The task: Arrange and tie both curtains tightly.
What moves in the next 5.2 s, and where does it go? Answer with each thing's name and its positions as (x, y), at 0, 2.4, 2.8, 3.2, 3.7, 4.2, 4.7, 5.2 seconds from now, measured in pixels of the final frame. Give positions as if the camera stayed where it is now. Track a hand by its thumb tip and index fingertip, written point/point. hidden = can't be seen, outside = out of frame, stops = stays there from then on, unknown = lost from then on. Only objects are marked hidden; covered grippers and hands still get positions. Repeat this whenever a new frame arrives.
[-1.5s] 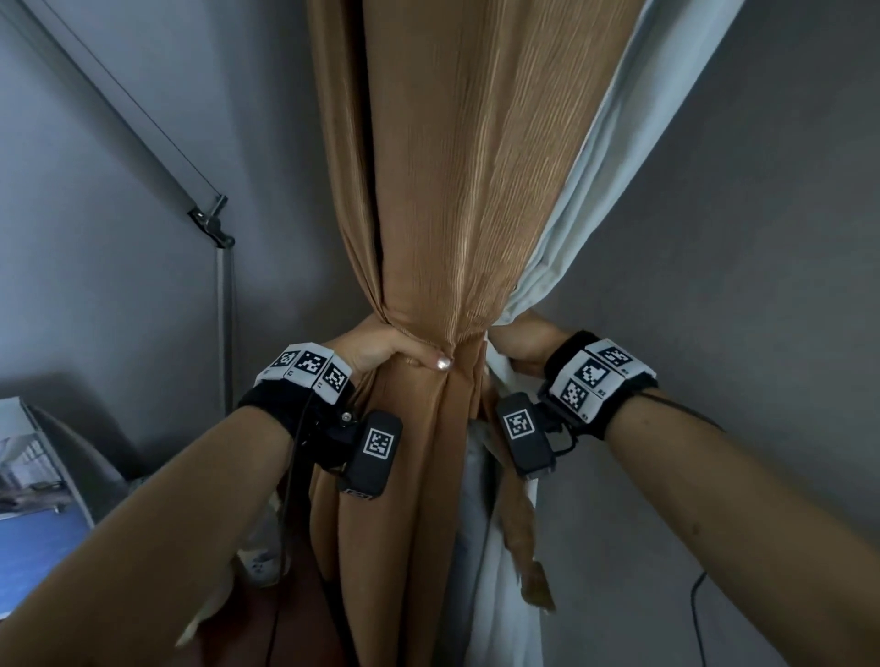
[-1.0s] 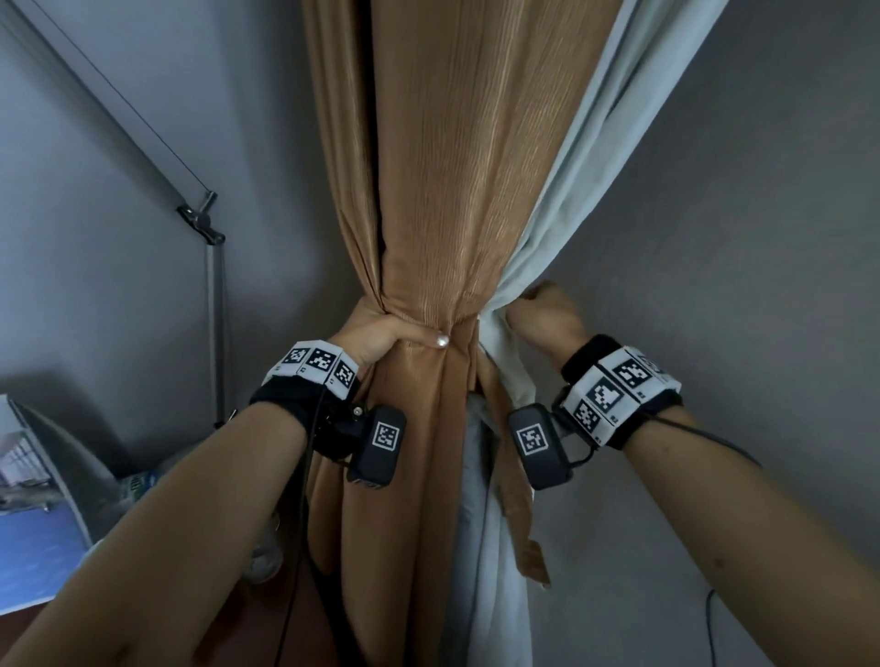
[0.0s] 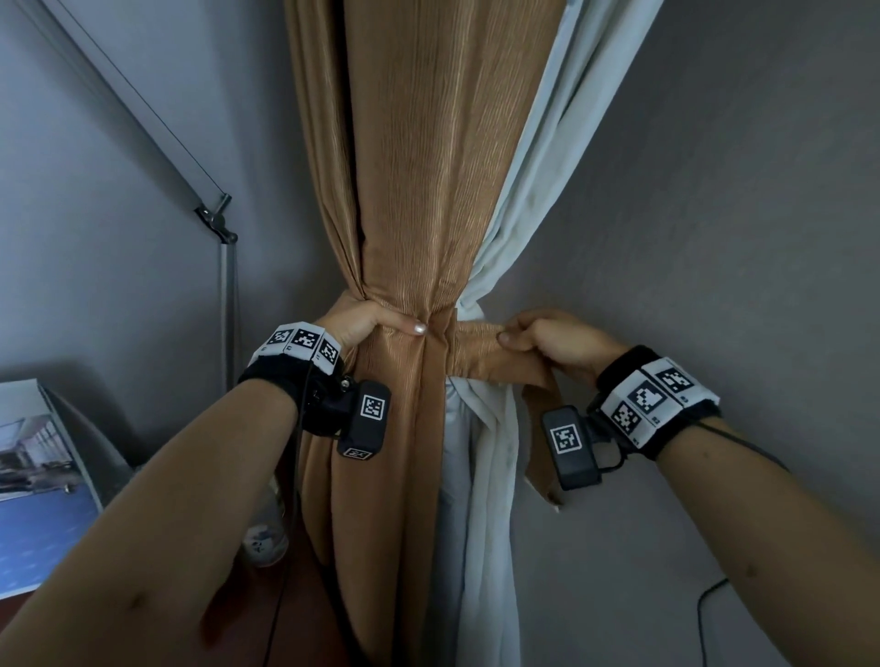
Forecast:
brown curtain with white sheer layer: (417, 261) hidden hidden hidden (441, 262) (433, 261) (440, 249) (446, 252)
brown fabric tieback: (502, 358) hidden hidden hidden (467, 354) (473, 358) (410, 354) (463, 340)

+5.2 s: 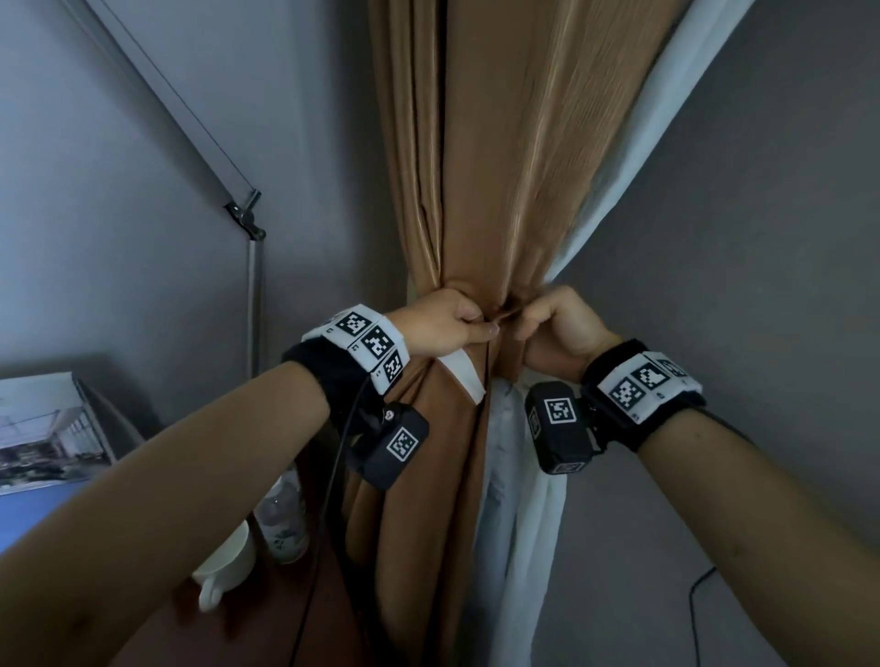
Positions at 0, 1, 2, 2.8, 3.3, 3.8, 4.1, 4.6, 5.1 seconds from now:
brown curtain with white sheer layer: (481, 254) (461, 251) (457, 241) (455, 234) (456, 239) (457, 234) (457, 237) (458, 237) (451, 237)
brown fabric tieback: (502, 351) (467, 354) (475, 338) (452, 335) (453, 332) (456, 329) (458, 324) (464, 313) (472, 310)
left hand: (499, 326)/(464, 335) (435, 338)/(422, 342) (462, 303)/(442, 327) (434, 331)/(454, 305) (451, 297)/(428, 315) (462, 299)/(444, 313) (464, 294)/(446, 310) (464, 296)/(450, 308) (452, 306)/(436, 309)
right hand: (513, 337)/(456, 300) (446, 341)/(458, 328) (470, 326)/(489, 306) (453, 330)/(456, 318) (445, 332)/(454, 318) (443, 324)/(452, 320) (454, 350)/(455, 319) (460, 330)/(483, 337) (452, 336)/(485, 316)

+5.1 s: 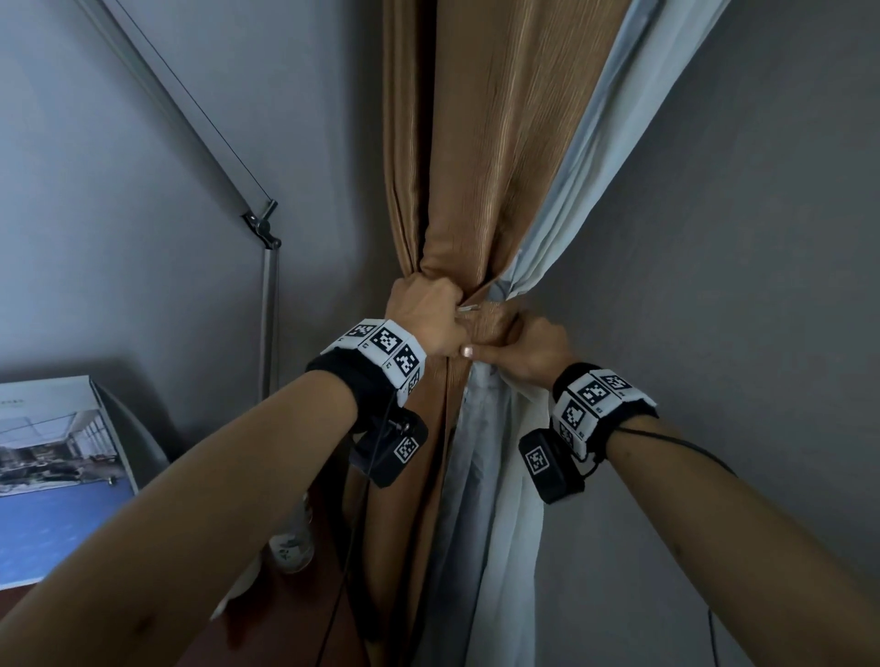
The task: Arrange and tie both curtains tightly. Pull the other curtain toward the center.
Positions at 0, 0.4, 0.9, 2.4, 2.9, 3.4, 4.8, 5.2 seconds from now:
left hand: (465, 319)/(448, 322) (482, 308)/(450, 325) (482, 348)/(448, 325) unknown
right hand: (463, 350)/(497, 330) (486, 396)/(489, 397) (486, 408)/(508, 386) unknown

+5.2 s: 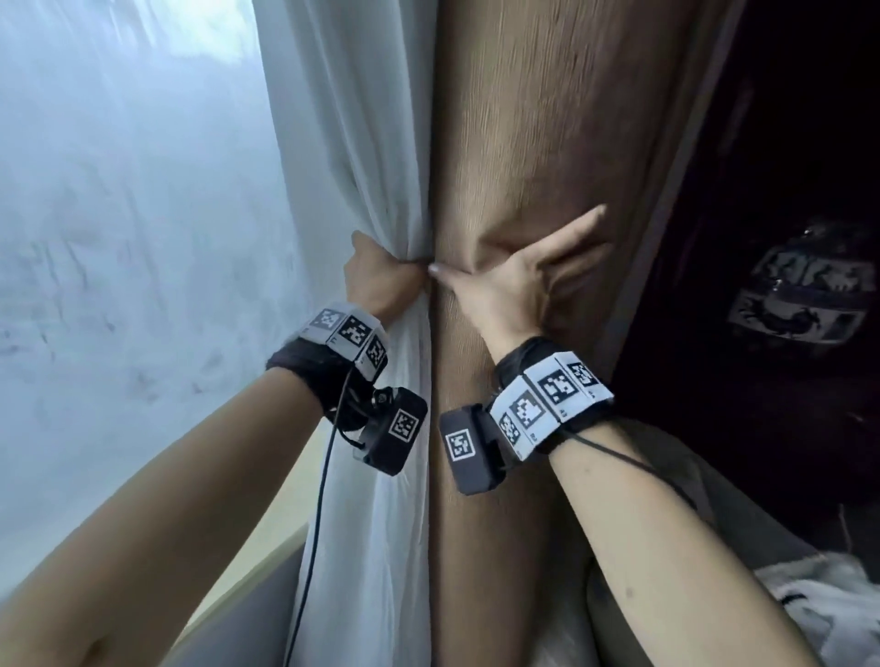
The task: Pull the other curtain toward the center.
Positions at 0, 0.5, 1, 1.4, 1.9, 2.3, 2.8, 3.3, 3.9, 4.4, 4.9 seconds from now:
white sheer curtain: (389, 254) (390, 246) (417, 226) (425, 208) (427, 222) (408, 240) (440, 237) (459, 238) (427, 241) (422, 247) (450, 245)
brown curtain: (529, 248) (521, 230) (522, 225) (523, 210) (535, 212) (528, 228) (549, 228) (570, 232) (564, 239) (562, 245) (545, 239)
left hand: (422, 256)/(384, 240) (423, 241)/(398, 239) (443, 212)/(414, 190) (440, 204)/(433, 207) (447, 200)/(434, 211) (428, 232)/(406, 221) (467, 241)/(442, 232) (492, 212)/(450, 213) (430, 234)/(422, 241) (430, 242)/(418, 238) (490, 260)/(488, 243)
right hand: (425, 257)/(598, 210) (455, 245)/(560, 219) (461, 239)/(520, 207) (462, 214)/(519, 195) (484, 229)/(534, 201) (490, 247)/(537, 217) (511, 257)/(553, 230) (524, 248)/(637, 221) (534, 257)/(550, 246) (535, 286)/(537, 280) (500, 263)/(486, 258)

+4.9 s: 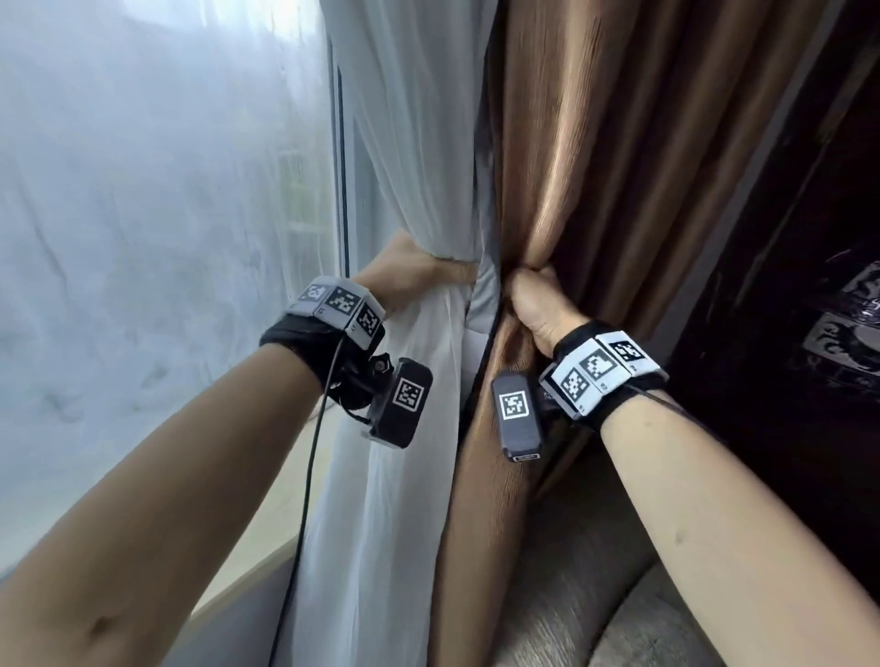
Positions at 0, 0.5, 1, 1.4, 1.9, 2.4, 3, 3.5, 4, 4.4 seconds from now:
white sheer curtain: (429, 254) (404, 259) (394, 317) (415, 325) (401, 318) (419, 308) (441, 286) (444, 290) (439, 294) (445, 289)
brown curtain: (564, 248) (553, 277) (541, 314) (544, 331) (542, 326) (542, 318) (575, 304) (578, 304) (578, 300) (587, 295)
brown fabric tieback: hidden hidden hidden hidden (481, 434) (497, 424) (516, 412) stops
left hand: (478, 278)/(474, 256) (440, 263)/(432, 242) (424, 325)/(392, 299) (449, 338)/(404, 304) (422, 329)/(391, 299) (468, 335)/(461, 314) (478, 284)/(458, 275) (486, 288)/(458, 275) (480, 308)/(466, 278) (490, 297)/(460, 274)
right hand: (498, 278)/(484, 269) (527, 287)/(600, 228) (460, 366)/(501, 353) (471, 380)/(481, 383) (513, 399)/(493, 348) (444, 384)/(439, 364) (542, 357)/(552, 357) (529, 319)/(547, 335) (553, 299)/(575, 313) (574, 308)/(699, 292)

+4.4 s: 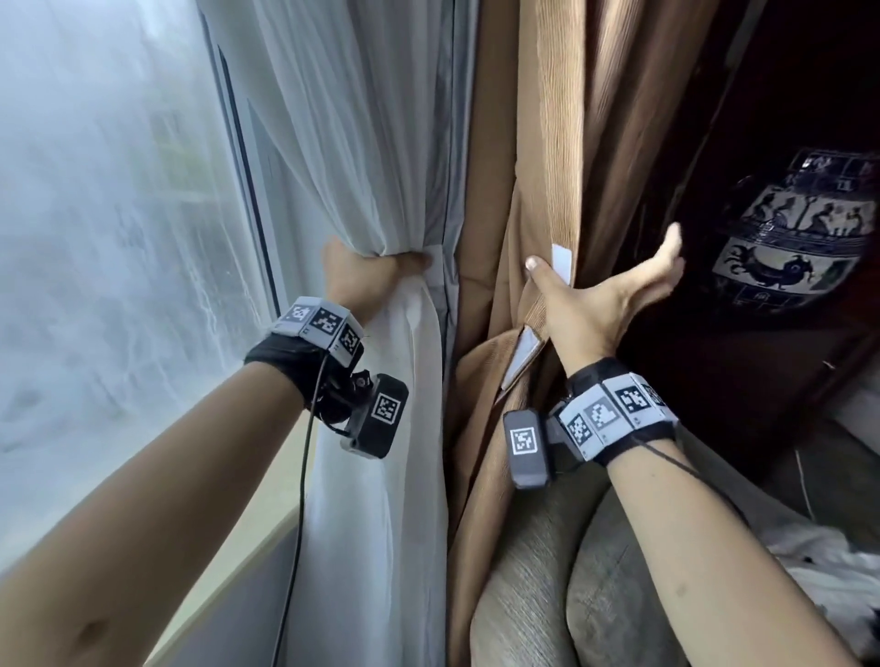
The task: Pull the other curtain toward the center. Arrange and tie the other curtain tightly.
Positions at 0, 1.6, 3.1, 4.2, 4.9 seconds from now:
white sheer curtain: (388, 250) (438, 247) (383, 253) (391, 234) (412, 234)
brown curtain: (543, 241) (547, 243) (525, 263) (517, 238) (529, 223)
brown fabric tieback: (492, 369) hidden (500, 385) (523, 330) (547, 433)
left hand: (440, 254)/(401, 231) (497, 252)/(469, 240) (427, 233)/(391, 207) (434, 239)/(405, 212) (460, 254)/(462, 244)
right hand: (532, 256)/(654, 226) (476, 272)/(475, 272) (478, 359)/(482, 342) (533, 351)/(562, 329) (421, 297)/(451, 254)

